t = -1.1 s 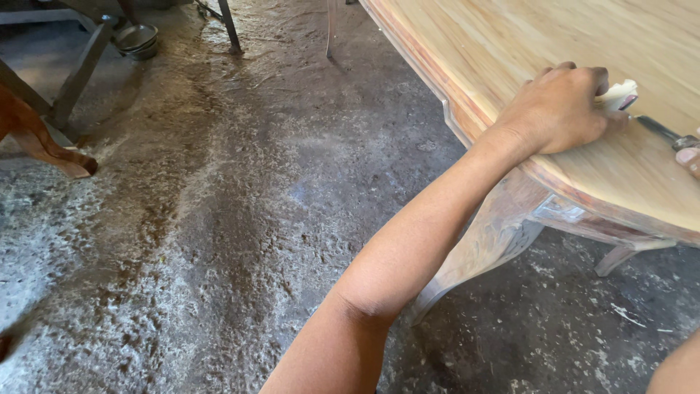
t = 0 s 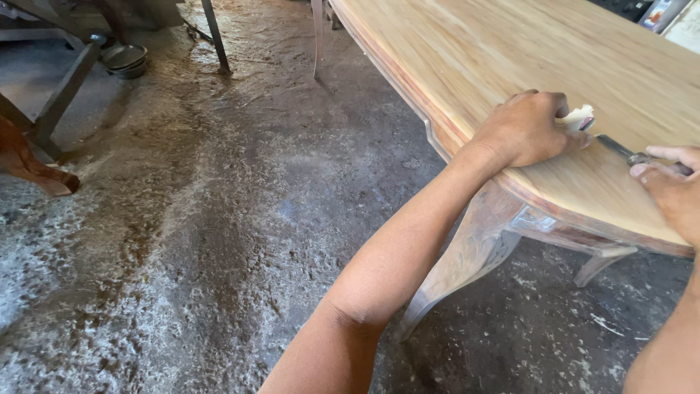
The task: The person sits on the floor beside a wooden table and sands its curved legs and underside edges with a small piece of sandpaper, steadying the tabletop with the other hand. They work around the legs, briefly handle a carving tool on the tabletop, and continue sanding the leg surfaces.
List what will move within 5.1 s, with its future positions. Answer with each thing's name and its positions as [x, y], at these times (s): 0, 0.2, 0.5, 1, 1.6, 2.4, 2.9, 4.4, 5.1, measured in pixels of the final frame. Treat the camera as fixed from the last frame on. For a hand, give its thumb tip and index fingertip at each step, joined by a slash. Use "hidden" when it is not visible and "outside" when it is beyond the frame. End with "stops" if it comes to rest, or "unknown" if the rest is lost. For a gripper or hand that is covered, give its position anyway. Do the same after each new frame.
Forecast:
small piece of sandpaper: [577, 119] [577, 118] [576, 117] [579, 117] [578, 120] [585, 128] [594, 133] outside outside
carving tool with worn handle: [637, 159] [637, 158] [636, 156] [639, 157] [640, 159] [651, 163] [638, 155] [685, 190] [685, 190]
left hand: [587, 143]/[561, 123] [588, 144]/[562, 122] [586, 142]/[560, 121] [587, 141]/[563, 120] [585, 144]/[561, 122] [581, 126]/[574, 119] [591, 122]/[573, 109] [628, 188]/[624, 113] [623, 195]/[595, 128]
right hand: [636, 173]/[649, 162] [635, 170]/[652, 159] [635, 170]/[650, 157] [637, 171]/[654, 161] [640, 175]/[654, 165] [637, 166]/[669, 151] [645, 162]/[688, 146] outside [680, 272]/[696, 259]

